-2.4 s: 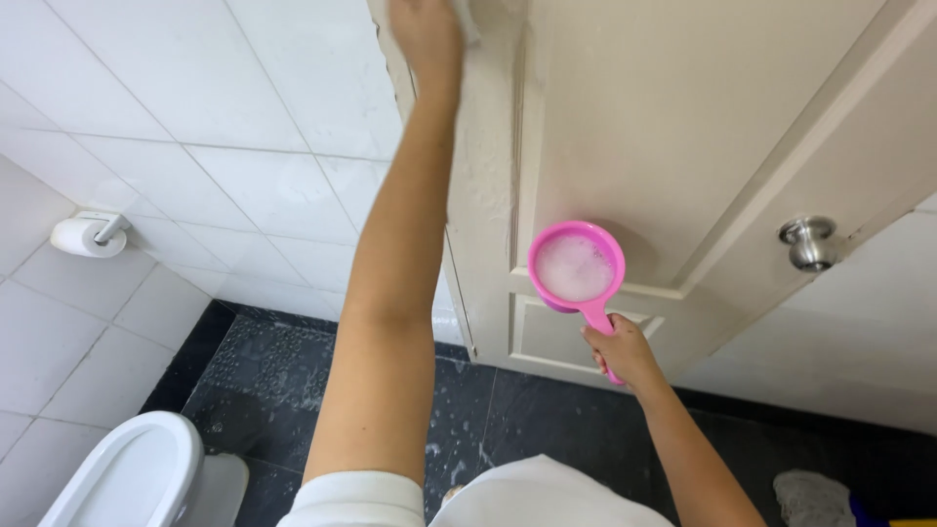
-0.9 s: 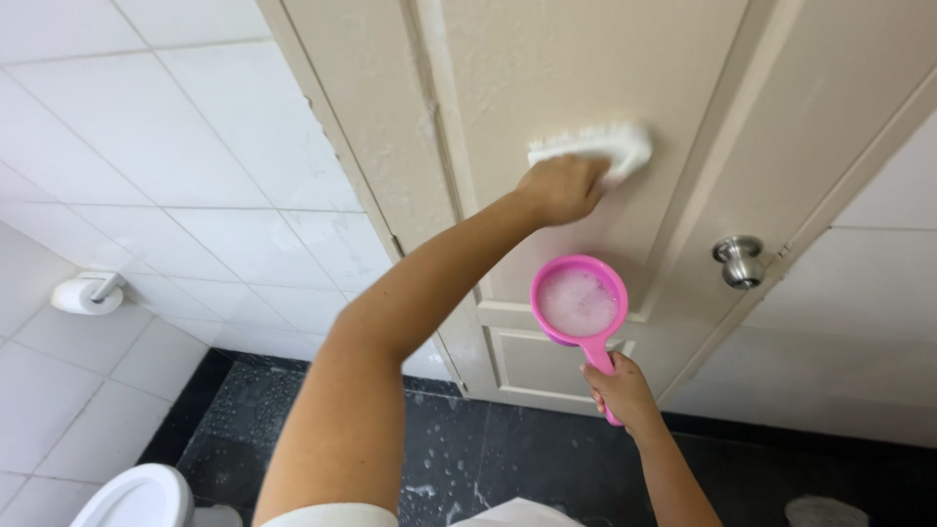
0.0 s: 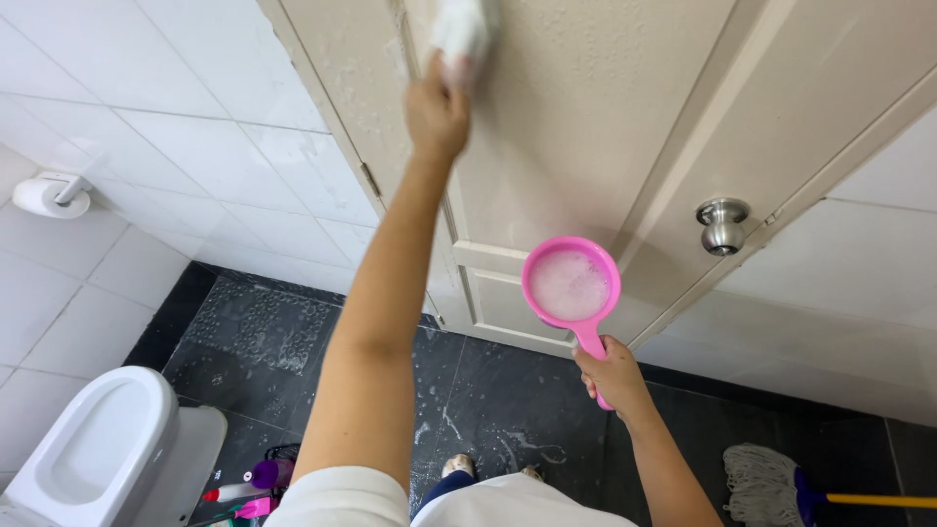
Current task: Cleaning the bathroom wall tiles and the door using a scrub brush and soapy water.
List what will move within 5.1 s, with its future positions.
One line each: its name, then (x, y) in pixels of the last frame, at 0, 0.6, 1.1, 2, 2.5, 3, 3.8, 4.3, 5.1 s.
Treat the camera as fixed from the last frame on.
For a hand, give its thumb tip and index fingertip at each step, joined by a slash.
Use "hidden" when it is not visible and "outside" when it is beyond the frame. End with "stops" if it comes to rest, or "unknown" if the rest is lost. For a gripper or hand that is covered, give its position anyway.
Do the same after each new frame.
white scrub brush: (463, 32) (507, 121) (554, 271) (555, 155) (614, 179) (596, 229) (703, 98) (671, 57) hidden
pink plastic water dipper: (571, 285) (571, 285) (571, 287) (568, 306) (620, 314) (616, 324) (583, 327) (571, 329) (573, 315)
left hand: (477, 78)/(468, 68) (509, 159)/(508, 136) (561, 282)/(564, 280) (557, 200)/(557, 193) (614, 213)/(614, 208) (609, 256)/(606, 247) (686, 176)/(681, 164) (645, 98)/(653, 84) outside/(570, 1)
right hand: (575, 353)/(578, 353) (577, 347)/(583, 352) (572, 345)/(579, 348) (576, 371)/(582, 373) (618, 382)/(622, 385) (620, 392)/(625, 394) (597, 392)/(601, 391) (584, 389)/(590, 392) (587, 380)/(592, 382)

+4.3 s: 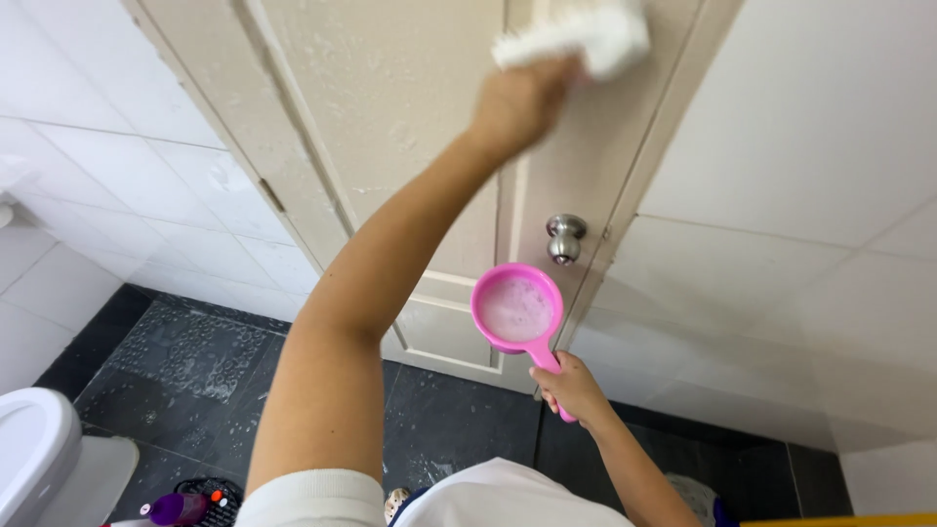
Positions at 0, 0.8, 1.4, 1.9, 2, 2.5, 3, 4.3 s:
white scrub brush: (578, 40) hidden hidden hidden hidden (618, 54) (534, 273) (580, 206)
pink plastic water dipper: (517, 310) (518, 297) (516, 295) (533, 299) (532, 300) (572, 306) (565, 338) (607, 334)
left hand: (559, 78)/(565, 66) outside unknown
right hand: (531, 368)/(538, 370) (533, 358)/(539, 360) (531, 355)/(535, 355) (552, 364)/(557, 366) (553, 363)/(559, 363) (596, 373)/(599, 371) (591, 398)/(597, 395) (624, 401)/(632, 398)

